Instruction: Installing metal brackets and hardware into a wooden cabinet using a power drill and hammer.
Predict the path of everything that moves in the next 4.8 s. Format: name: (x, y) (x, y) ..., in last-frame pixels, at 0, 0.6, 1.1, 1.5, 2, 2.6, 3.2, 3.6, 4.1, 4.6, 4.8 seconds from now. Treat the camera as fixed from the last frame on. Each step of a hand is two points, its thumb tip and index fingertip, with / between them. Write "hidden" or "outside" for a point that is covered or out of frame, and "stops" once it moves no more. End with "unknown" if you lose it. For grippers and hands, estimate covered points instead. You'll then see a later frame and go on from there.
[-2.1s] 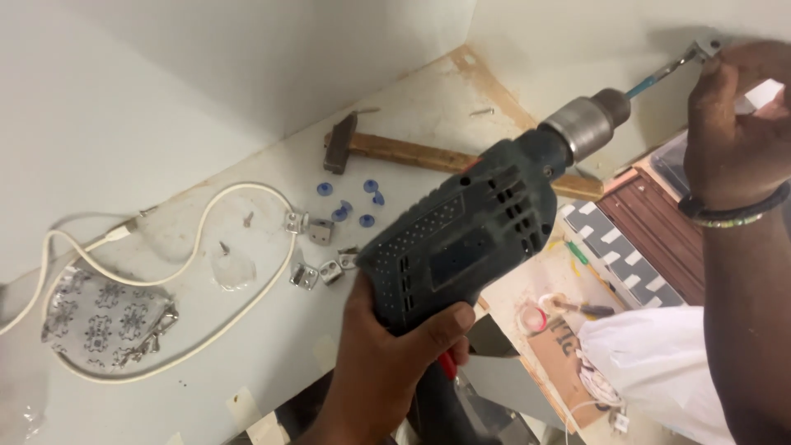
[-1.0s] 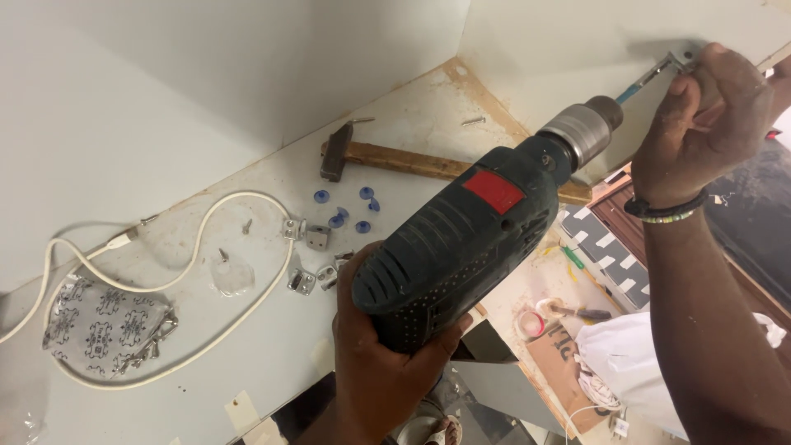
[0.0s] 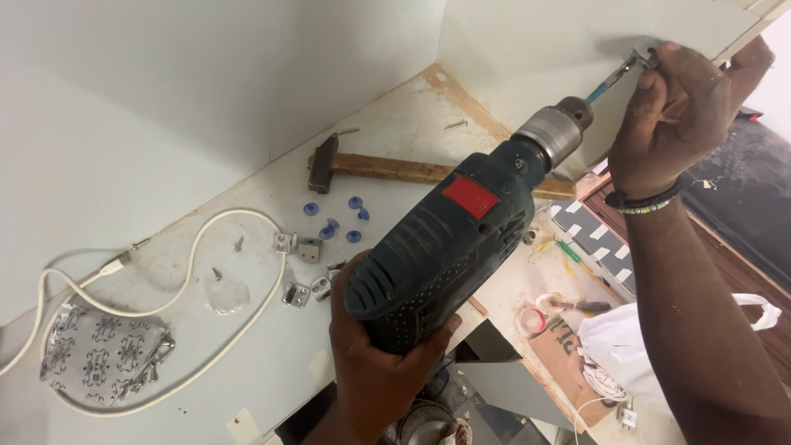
dark green power drill: (445, 245) (432, 257) (447, 256) (439, 243) (434, 249) (359, 287) (348, 292) (229, 304) (192, 308) stops
wooden-handled hammer: (414, 172) (414, 172) (414, 172) (414, 172) (414, 172) (414, 172) (414, 172) (425, 177) (478, 221) (640, 146) (629, 162)
small metal angle bracket: (646, 52) (658, 83) stops
left hand: (452, 319)/(381, 253) (443, 316)/(391, 263) (448, 312)/(378, 250) (456, 307)/(380, 239) (473, 330)/(428, 289) (390, 370)/(345, 333) (364, 369)/(331, 329) (252, 391)/(201, 355) (196, 380)/(168, 360) (201, 385)/(170, 365) (201, 385)/(174, 365)
right hand: (640, 71)/(663, 50) (723, 77)/(702, 35) (684, 67)/(661, 32) (688, 60)/(649, 53) (689, 62)/(651, 73) (688, 102)/(716, 69) (668, 171)/(698, 127) (523, 221)/(532, 191) (555, 300)/(540, 301) (677, 278)/(633, 271) (670, 279)/(635, 268)

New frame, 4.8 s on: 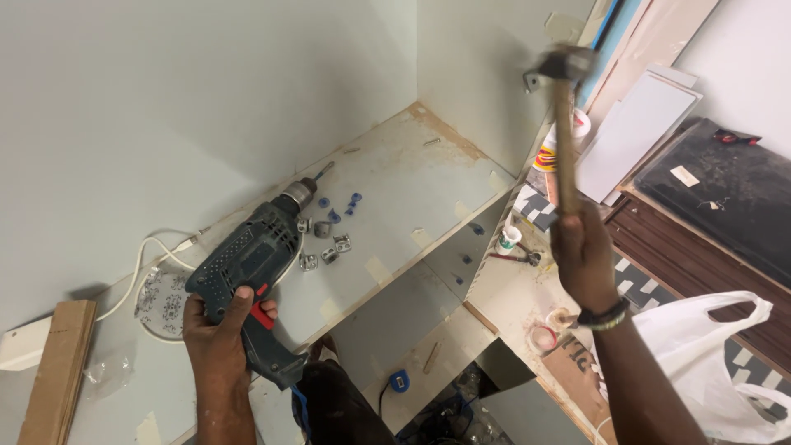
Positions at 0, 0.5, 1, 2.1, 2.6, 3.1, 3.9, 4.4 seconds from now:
dark green power drill: (247, 265) (242, 260) (239, 258) (224, 266) stops
wooden-handled hammer: (565, 148) (595, 157) (576, 145) (492, 265) (512, 266) (507, 263) (484, 253) (489, 256)
small metal angle bracket: (531, 82) (531, 82) (531, 82) (531, 82) (515, 80) (497, 79) (493, 67) (513, 63)
left hand: (247, 285)/(232, 281) (233, 276)/(226, 274) (226, 273)/(222, 274) (455, 133)/(447, 111) (467, 95)/(467, 92) (500, 93)/(481, 89) (509, 78)/(493, 65) (533, 72)/(519, 67)
right hand: (577, 214)/(563, 218) (558, 226)/(561, 205) (547, 204)/(550, 182) (484, 297)/(476, 284) (494, 299)/(483, 285) (483, 300)/(476, 282) (469, 300)/(467, 284) (479, 304)/(477, 289)

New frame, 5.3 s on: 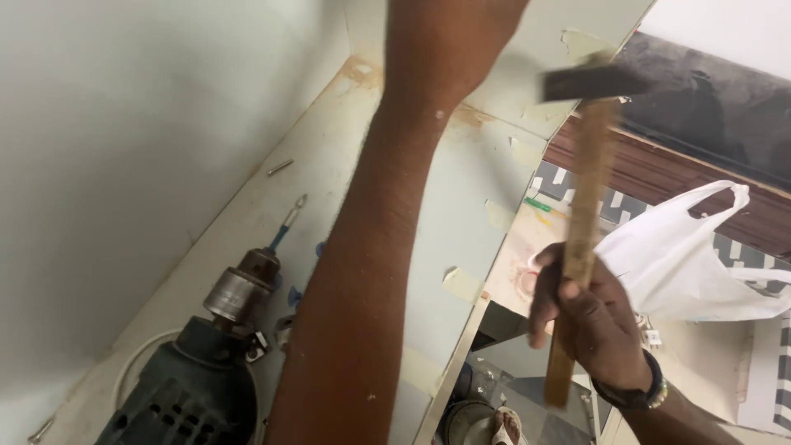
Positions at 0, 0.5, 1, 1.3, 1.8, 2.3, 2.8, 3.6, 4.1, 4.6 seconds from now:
dark green power drill: (192, 402) (192, 402) (192, 402) (192, 402) (146, 379) (188, 388) (164, 385) (157, 396) (154, 416) (154, 424)
wooden-handled hammer: (586, 204) (654, 131) (671, 167) (482, 235) (369, 177) (447, 199) stops
right hand: (573, 275)/(536, 264) (599, 223)/(566, 202) (630, 274)/(590, 248) (517, 289)/(493, 238) (389, 174)/(371, 167) (302, 260)/(294, 255) outside (269, 420)/(265, 407) (305, 215)/(292, 214) (283, 193)/(257, 200)

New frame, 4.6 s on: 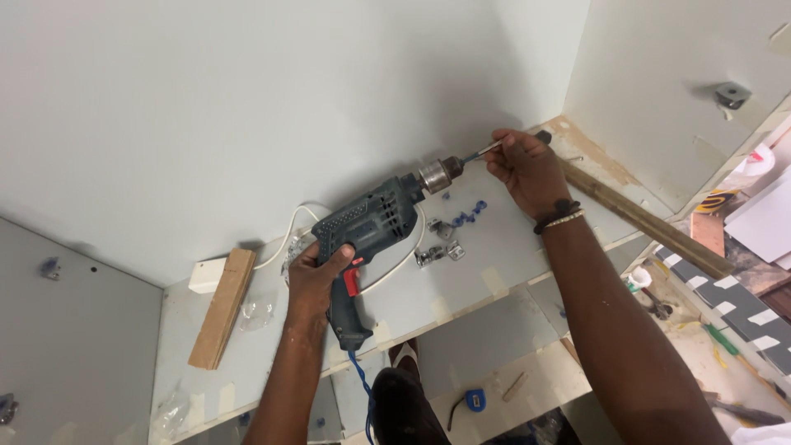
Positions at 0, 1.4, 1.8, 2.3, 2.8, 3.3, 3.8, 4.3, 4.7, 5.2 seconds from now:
dark green power drill: (366, 227) (505, 211) (506, 212) (509, 211) (511, 209) (524, 207) (520, 227) (519, 217) (521, 211) (523, 205)
small metal screw: (506, 141) (720, 87) (713, 88) (707, 93) (699, 94) (667, 96) stops
left hand: (353, 246)/(349, 240) (508, 235)/(482, 218) (510, 237)/(481, 219) (510, 237)/(481, 218) (513, 236)/(482, 205) (522, 242)/(468, 199) (512, 250)/(456, 205) (511, 236)/(460, 194) (506, 229)/(455, 188) (506, 362)/(501, 341)
right hand: (512, 136)/(495, 138) (719, 108)/(705, 95) (721, 106)/(704, 94) (716, 111)/(700, 98) (713, 113)/(697, 100) (484, 301)/(499, 248) (455, 315)/(456, 279) (448, 328)/(454, 296) (452, 318)/(452, 293) (446, 298)/(457, 270)

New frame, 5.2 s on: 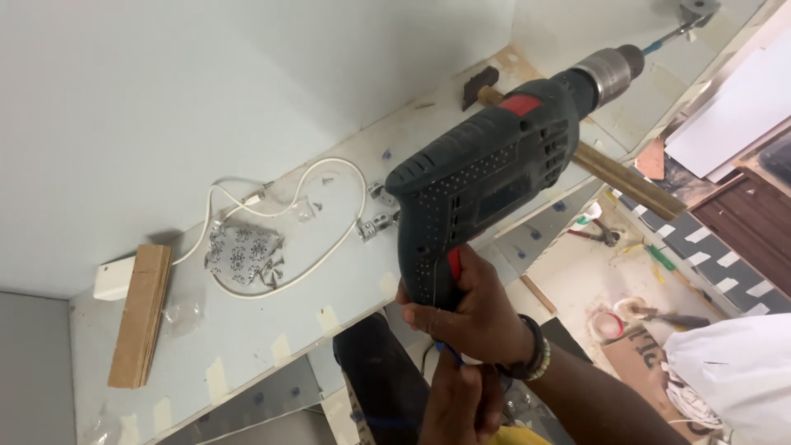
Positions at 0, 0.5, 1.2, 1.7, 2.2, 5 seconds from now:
dark green power drill: (484, 171) (489, 179) (472, 206) (481, 195) (479, 204) (519, 404)
left hand: (482, 371)/(470, 326) (441, 331)/(446, 304) (445, 366)/(461, 383) unknown
right hand: (407, 312)/(417, 271) (418, 311)/(422, 273) (429, 276)/(401, 285) (439, 286)/(403, 295) (438, 281)/(402, 286) unknown

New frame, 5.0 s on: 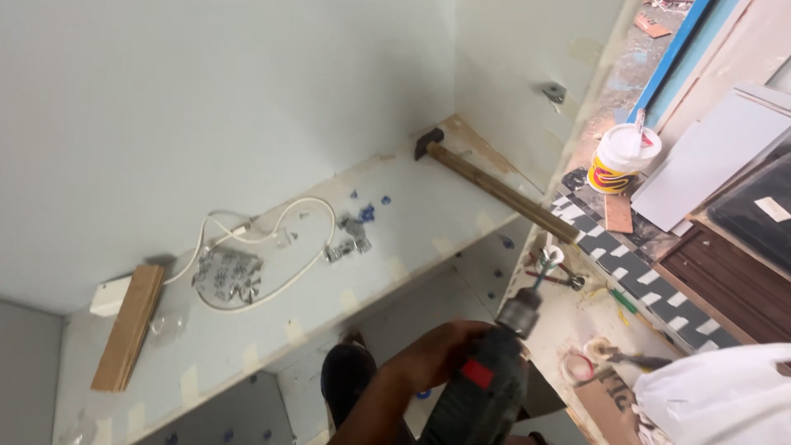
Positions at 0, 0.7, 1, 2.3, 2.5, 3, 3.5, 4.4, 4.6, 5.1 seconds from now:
dark green power drill: (480, 393) (484, 431) (457, 377) (446, 221) (445, 222) (444, 221) (449, 223) (446, 234) (442, 225) (447, 225)
left hand: (466, 327)/(496, 342) (523, 336)/(526, 372) (494, 281)/(502, 307) (426, 247)/(421, 190) (426, 245)/(420, 190) (425, 244)/(419, 190) (430, 244)/(423, 191) (409, 226)/(416, 197) (412, 229)/(413, 193) (425, 228)/(418, 185)

